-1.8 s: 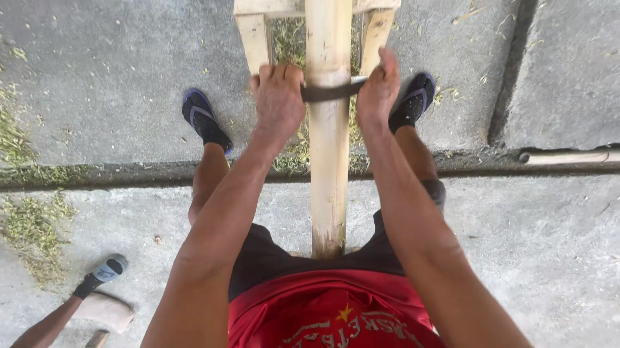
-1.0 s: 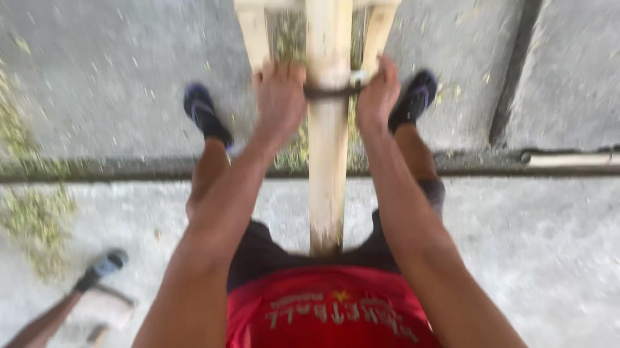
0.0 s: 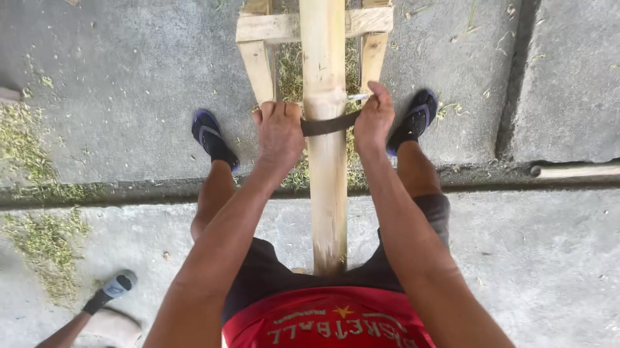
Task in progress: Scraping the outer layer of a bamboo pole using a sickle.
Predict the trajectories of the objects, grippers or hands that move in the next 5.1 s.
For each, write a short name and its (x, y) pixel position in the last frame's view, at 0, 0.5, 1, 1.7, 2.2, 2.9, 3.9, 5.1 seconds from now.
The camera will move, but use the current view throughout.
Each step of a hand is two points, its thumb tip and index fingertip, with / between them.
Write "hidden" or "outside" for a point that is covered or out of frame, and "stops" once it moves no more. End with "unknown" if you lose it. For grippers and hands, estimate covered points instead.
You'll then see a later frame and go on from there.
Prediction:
curved metal sickle: (324, 127) (323, 126) (321, 104) (313, 102) (312, 107) (314, 110) (310, 83) (322, 109)
thick pale bamboo pole: (326, 111) (326, 111) (326, 111) (326, 111) (326, 111) (326, 111) (296, 153) (321, 150)
left hand: (292, 118)/(296, 112) (295, 111)/(296, 104) (295, 117)/(295, 115) (297, 105)/(288, 107) (293, 110)/(289, 117) (299, 118)/(292, 123) (297, 117)/(298, 119) (295, 115)/(295, 104)
right hand: (378, 93)/(367, 80) (377, 95)/(370, 83) (383, 83)/(380, 85) (348, 79)/(357, 97) (351, 82)/(357, 100) (346, 86)/(357, 103) (298, 178)/(341, 159) (302, 177)/(346, 157)

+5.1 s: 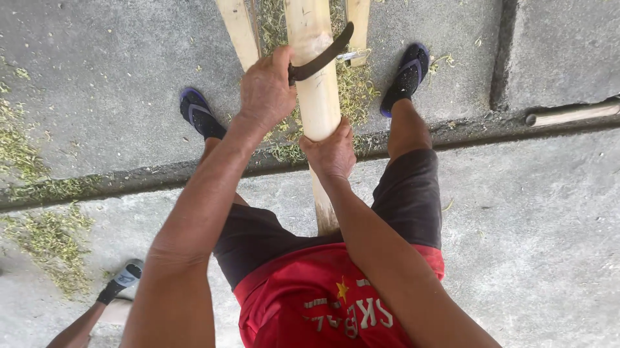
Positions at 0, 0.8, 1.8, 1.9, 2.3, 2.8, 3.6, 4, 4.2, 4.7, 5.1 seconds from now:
curved metal sickle: (317, 64) (322, 82) (305, 38) (322, 48) (297, 32) (315, 42) (309, 37) (311, 31) (318, 38) (320, 49) (320, 50)
left hand: (289, 74)/(289, 62) (284, 58)/(278, 60) (306, 70)/(300, 69) (309, 77)/(302, 76) (299, 68)/(295, 69) (306, 74)/(302, 77) (305, 67)/(298, 66) (303, 50)/(300, 53) (302, 53)/(294, 47) (302, 60)/(297, 59) (304, 60)/(297, 57)

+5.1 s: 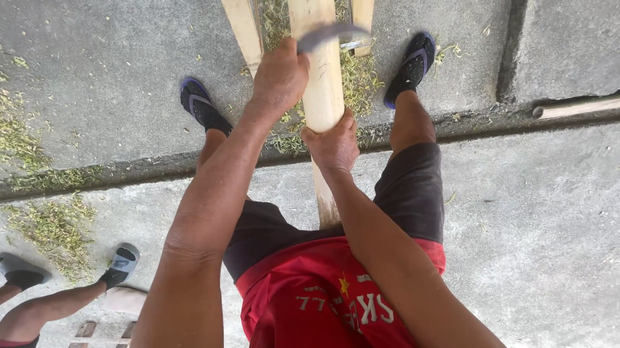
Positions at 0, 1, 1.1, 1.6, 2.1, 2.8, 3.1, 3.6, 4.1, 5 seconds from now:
curved metal sickle: (320, 36) (324, 29) (296, 16) (324, 29) (298, 21) (326, 30) (291, 23) (325, 32) (302, 22) (272, 14)
left hand: (303, 47)/(296, 44) (305, 53)/(300, 53) (300, 40)/(297, 42) (305, 52)/(297, 53) (297, 46)/(293, 50) (304, 53)/(298, 52) (303, 48)/(296, 48) (303, 51)/(295, 50) (304, 51)/(299, 53) (290, 39)/(286, 40)

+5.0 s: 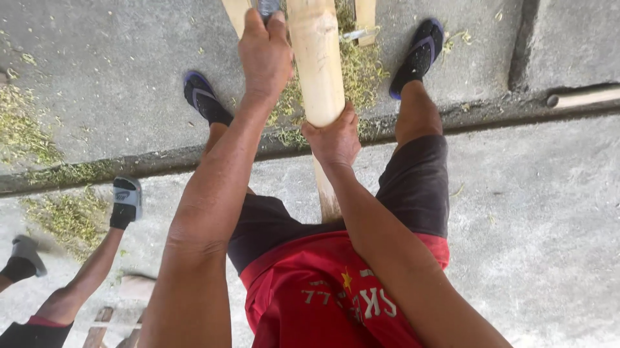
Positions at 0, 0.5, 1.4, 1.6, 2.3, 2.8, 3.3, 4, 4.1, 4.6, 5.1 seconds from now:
curved metal sickle: (267, 7) (286, 12) (297, 14) (308, 19) (285, 17) (319, 26) (322, 21) (332, 52) (289, 18) (293, 7) (267, 61)
thick pale bamboo pole: (322, 79) (321, 80) (317, 84) (320, 83) (322, 86) (323, 83) (323, 82) (328, 84) (319, 78) (318, 77) (314, 69)
left hand: (286, 32)/(283, 34) (294, 37)/(290, 35) (294, 41)/(288, 42) (297, 45)/(289, 46) (297, 42)/(292, 42) (292, 40)/(290, 42) (302, 47)/(296, 46) (308, 58)/(301, 58) (297, 45)/(291, 46) (298, 39)/(290, 39) (264, 109)/(267, 116)

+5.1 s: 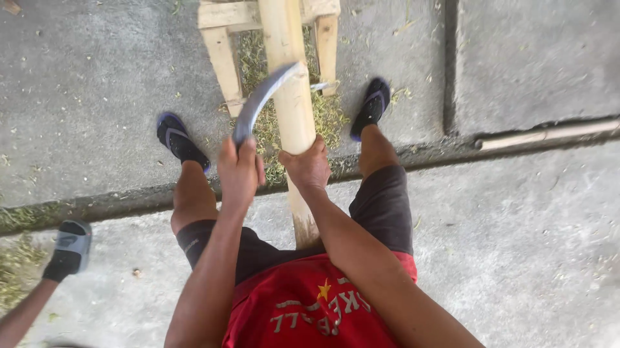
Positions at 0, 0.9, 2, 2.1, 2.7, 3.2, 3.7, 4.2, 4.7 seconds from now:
curved metal sickle: (256, 100) (236, 187) (239, 184) (246, 184) (241, 180) (222, 187) (234, 189) (256, 147) (276, 72)
thick pale bamboo pole: (294, 108) (278, 113) (296, 116) (296, 116) (296, 116) (296, 116) (296, 116) (287, 107) (281, 103)
left hand: (251, 140)/(253, 145) (242, 206)/(245, 209) (244, 205)/(243, 206) (250, 205)/(248, 206) (247, 201)/(238, 199) (226, 211)/(230, 214) (237, 203)/(239, 206) (251, 180)/(243, 176) (262, 100)/(259, 100)
right hand: (281, 155)/(320, 134) (281, 157)/(318, 109) (398, 237)/(396, 234) (402, 231)/(395, 229) (405, 217)/(405, 216) (427, 206)/(432, 198) (420, 220)/(423, 221) (288, 173)/(309, 147) (274, 169)/(314, 149)

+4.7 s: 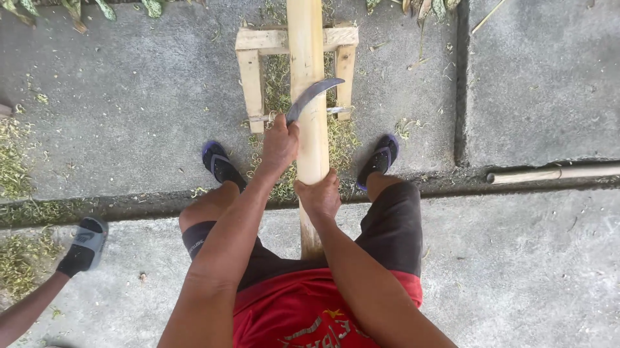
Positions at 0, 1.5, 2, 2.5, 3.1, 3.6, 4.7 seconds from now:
curved metal sickle: (306, 97) (315, 85) (321, 95) (322, 90) (322, 88) (319, 88) (312, 72)
left hand: (292, 120)/(288, 121) (309, 115)/(301, 113) (304, 101)/(297, 100) (304, 98)/(298, 98) (301, 93)/(295, 95) (307, 107)/(301, 108) (308, 103)/(305, 109)

